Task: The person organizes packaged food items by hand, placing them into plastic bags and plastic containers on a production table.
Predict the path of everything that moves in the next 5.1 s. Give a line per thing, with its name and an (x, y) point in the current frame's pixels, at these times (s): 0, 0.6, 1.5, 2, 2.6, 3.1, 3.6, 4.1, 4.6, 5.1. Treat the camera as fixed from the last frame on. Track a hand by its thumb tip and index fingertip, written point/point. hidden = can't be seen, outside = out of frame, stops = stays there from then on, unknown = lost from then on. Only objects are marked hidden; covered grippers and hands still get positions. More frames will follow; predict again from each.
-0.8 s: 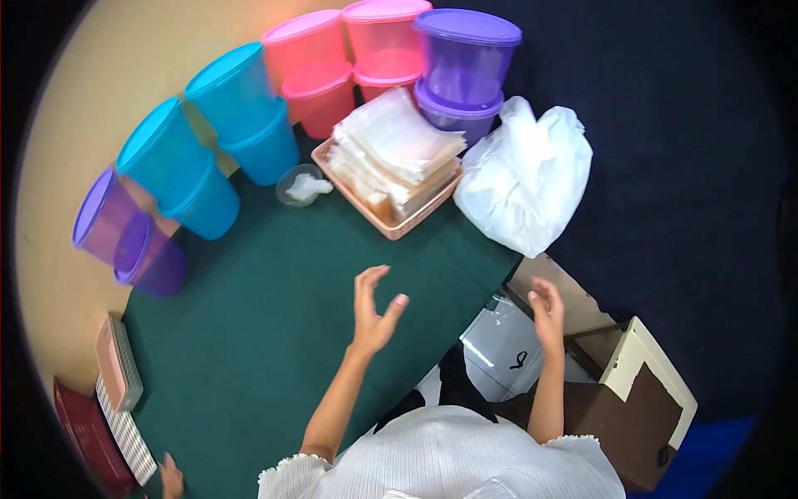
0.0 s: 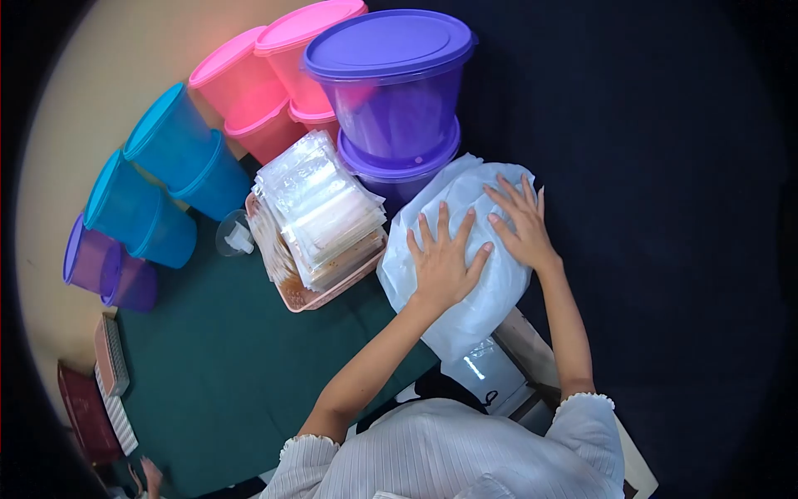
stack of two large purple lidded containers: (394, 112) (394, 112) (394, 112) (394, 112) (394, 112) (394, 112) (394, 112) (394, 112) (399, 111) (408, 103)
left hand: (488, 248)/(470, 213) (458, 255)/(445, 232) (455, 254)/(443, 231) (405, 281)/(391, 251) (363, 270)/(359, 265) (357, 260)/(355, 255) (365, 265)/(363, 260) (408, 221)/(399, 199) (416, 183)/(363, 156) (407, 162)/(368, 139)
right hand: (492, 219)/(486, 191) (463, 232)/(460, 215) (459, 232)/(457, 216) (442, 254)/(434, 234) (398, 274)/(400, 238) (397, 278)/(394, 252) (395, 275)/(396, 255) (436, 220)/(438, 197) (436, 228)/(441, 208) (433, 226)/(440, 208)

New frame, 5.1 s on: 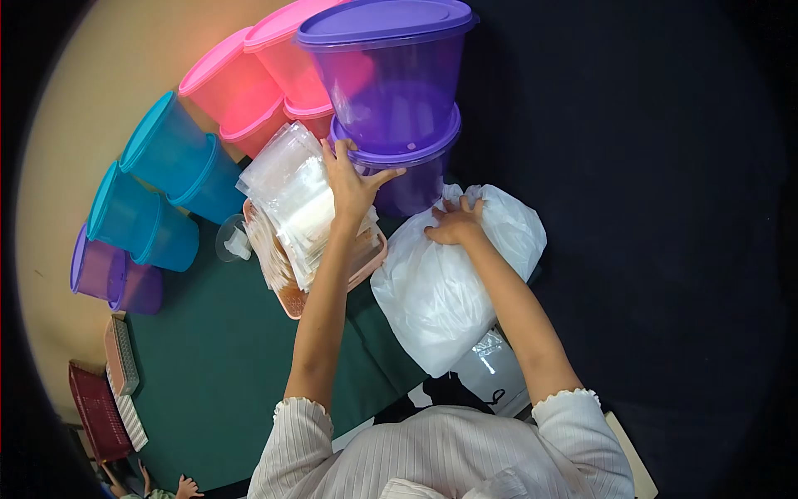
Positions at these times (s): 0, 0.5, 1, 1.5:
stack of two large purple lidded containers: (393, 106) (390, 107) (383, 113) (381, 122)
left hand: (395, 168)/(353, 147) (400, 171)/(351, 149) (398, 179)/(346, 160) (403, 200)/(337, 173)
right hand: (427, 231)/(436, 210) (426, 228)/(432, 208) (430, 224)/(445, 194) (450, 211)/(453, 188)

